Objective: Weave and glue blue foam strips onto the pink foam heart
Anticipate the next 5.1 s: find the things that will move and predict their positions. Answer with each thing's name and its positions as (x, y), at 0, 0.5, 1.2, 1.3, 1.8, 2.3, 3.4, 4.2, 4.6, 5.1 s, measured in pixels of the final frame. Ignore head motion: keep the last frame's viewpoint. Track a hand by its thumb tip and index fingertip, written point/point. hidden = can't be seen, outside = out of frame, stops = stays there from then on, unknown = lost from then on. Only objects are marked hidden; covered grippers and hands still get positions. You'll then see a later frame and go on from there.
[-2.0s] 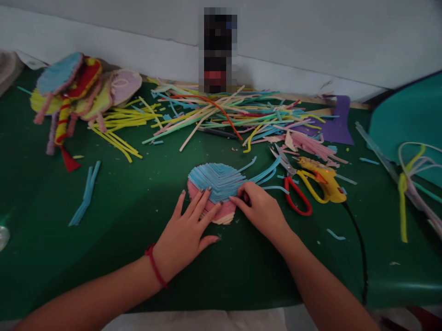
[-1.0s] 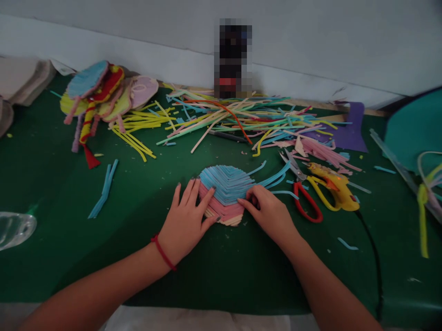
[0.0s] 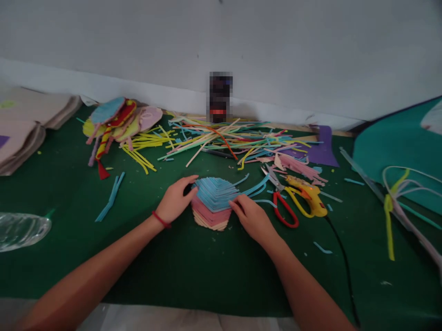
yellow hot glue gun: (309, 195) (309, 195) (309, 186) (308, 188) (305, 189) (299, 178) (258, 204) stops
left hand: (198, 188)/(199, 177) (203, 183)/(201, 177) (213, 235)/(217, 228) (214, 221)/(218, 216) (217, 200)/(219, 198) (221, 209)/(225, 209) (232, 217)/(223, 219) stops
right hand: (231, 202)/(234, 210) (263, 187)/(256, 203) (299, 184)/(298, 189) (305, 191)/(309, 196) (307, 193)/(313, 201) (297, 185)/(300, 189) (262, 221)/(267, 210) (261, 222)/(264, 211) (262, 222)/(265, 212) (264, 223)/(267, 214)

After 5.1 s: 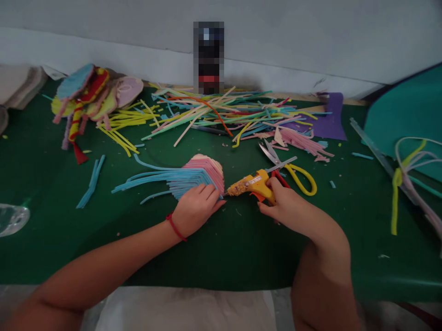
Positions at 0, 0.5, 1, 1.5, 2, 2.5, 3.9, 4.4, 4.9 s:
blue and pink woven foam heart: (200, 179) (200, 179) (200, 180) (199, 179) (199, 180) (199, 180) (194, 179) (234, 151) (204, 147)
yellow hot glue gun: (255, 184) (259, 183) (263, 180) (312, 148) (312, 160) (311, 163) stops
left hand: (224, 202)/(215, 201) (211, 205)/(219, 194) (209, 215)/(219, 198) (211, 220)/(222, 201) (214, 225)/(223, 200) (214, 225)/(223, 200) (211, 207)/(219, 196) (188, 170)/(177, 142) (184, 157)/(186, 145)
right hand: (259, 204)/(263, 194) (262, 202)/(267, 191) (265, 197)/(271, 186) (295, 162)/(310, 158) (309, 162)/(319, 163) (250, 169)/(252, 167) (208, 175)/(214, 168) (253, 153)/(256, 142) (222, 167)/(226, 157)

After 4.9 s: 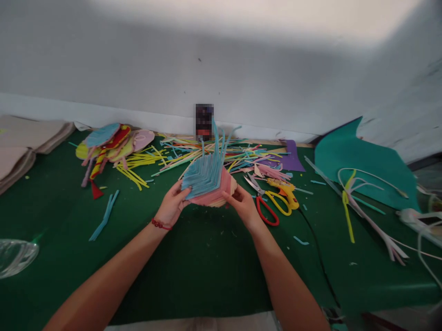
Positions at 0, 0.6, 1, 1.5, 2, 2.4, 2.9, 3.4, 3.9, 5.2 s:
blue and pink woven foam heart: (207, 181) (205, 206) stops
long blue foam strip: hidden hidden hidden hidden hidden hidden hidden hidden (234, 156) (233, 130)
left hand: (193, 189)/(192, 180) (194, 195)/(197, 185) (212, 218)/(217, 199) (218, 229)/(221, 208) (218, 229)/(221, 208) (218, 229)/(220, 209) (218, 229)/(220, 209) (217, 229)/(220, 209) (203, 202)/(204, 191) (200, 198)/(202, 190)
right hand: (221, 195)/(223, 188) (223, 245)/(224, 243) (239, 179)/(239, 182) (244, 167)/(242, 168) (243, 168)/(242, 168) (247, 159)/(246, 159) (255, 123)/(256, 123) (253, 145)/(252, 138) (243, 151)/(242, 149) (253, 128)/(251, 128)

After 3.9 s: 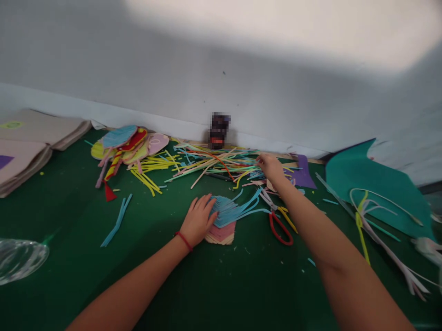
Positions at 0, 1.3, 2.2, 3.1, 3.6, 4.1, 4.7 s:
long blue foam strip: (247, 166) (249, 142) (268, 144) (230, 200) (259, 181) (268, 202) (241, 192)
left hand: (217, 213)/(217, 201) (215, 209)/(216, 200) (217, 164)/(216, 158) (196, 195)/(205, 199) unknown
right hand: (257, 163)/(256, 161) (270, 141)/(268, 141) (281, 152)/(281, 153) (252, 206)/(251, 205) (250, 208)/(251, 210) (248, 203)/(248, 206) (234, 213)/(228, 218)

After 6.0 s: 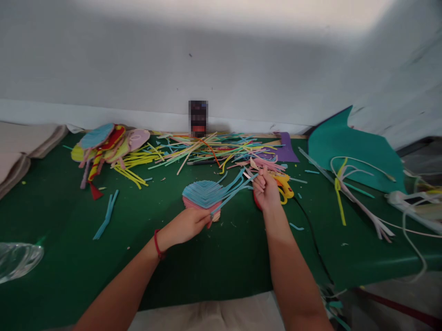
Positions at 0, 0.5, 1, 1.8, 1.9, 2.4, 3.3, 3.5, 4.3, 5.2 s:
long blue foam strip: (232, 195) (228, 190) (231, 195) (235, 200) (222, 217) (218, 201) (231, 195) (229, 192) (208, 202) (216, 192)
left hand: (212, 216)/(208, 229) (216, 212)/(211, 226) (218, 215)/(212, 230) (219, 217)/(221, 225) (217, 212)/(223, 216) (216, 211)/(219, 219) (205, 212)/(200, 225) (200, 201)/(202, 213) (193, 199)/(191, 212) (182, 197)/(187, 187)
right hand: (263, 165)/(262, 173) (232, 179)/(219, 181) (247, 172)/(237, 188) (258, 167)/(253, 185) (250, 171)/(247, 190) (225, 180)/(222, 198) (269, 164)/(261, 178) (272, 164)/(264, 173) (211, 203)/(214, 211) (224, 196)/(224, 198)

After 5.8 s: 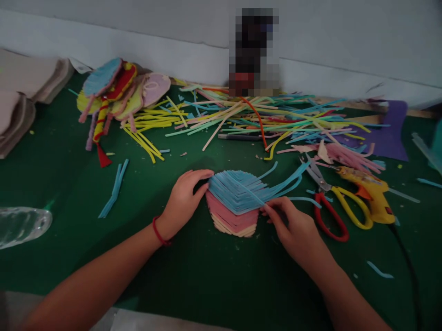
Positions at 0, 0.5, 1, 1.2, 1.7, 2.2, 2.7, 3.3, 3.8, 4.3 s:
long blue foam strip: (257, 197) (254, 199) (241, 216) (239, 217) (239, 218) (241, 218) (247, 218) (245, 222) (243, 215) (236, 220)
left hand: (209, 182)/(215, 174) (201, 180)/(212, 169) (238, 244)/(233, 211) (235, 241)/(222, 205) (232, 239)/(218, 202) (212, 206)/(218, 191) (214, 203)/(215, 200) (212, 202)/(209, 206) (207, 198)/(214, 191) (226, 226)/(231, 203)
right hand: (266, 208)/(267, 211) (263, 211)/(264, 213) (246, 221)/(245, 223) (243, 222)/(243, 226) (242, 222)/(241, 226) (247, 223)/(246, 228) (253, 222)/(250, 223) (252, 224)/(249, 233) (249, 223)/(249, 229) (241, 224)/(242, 234)

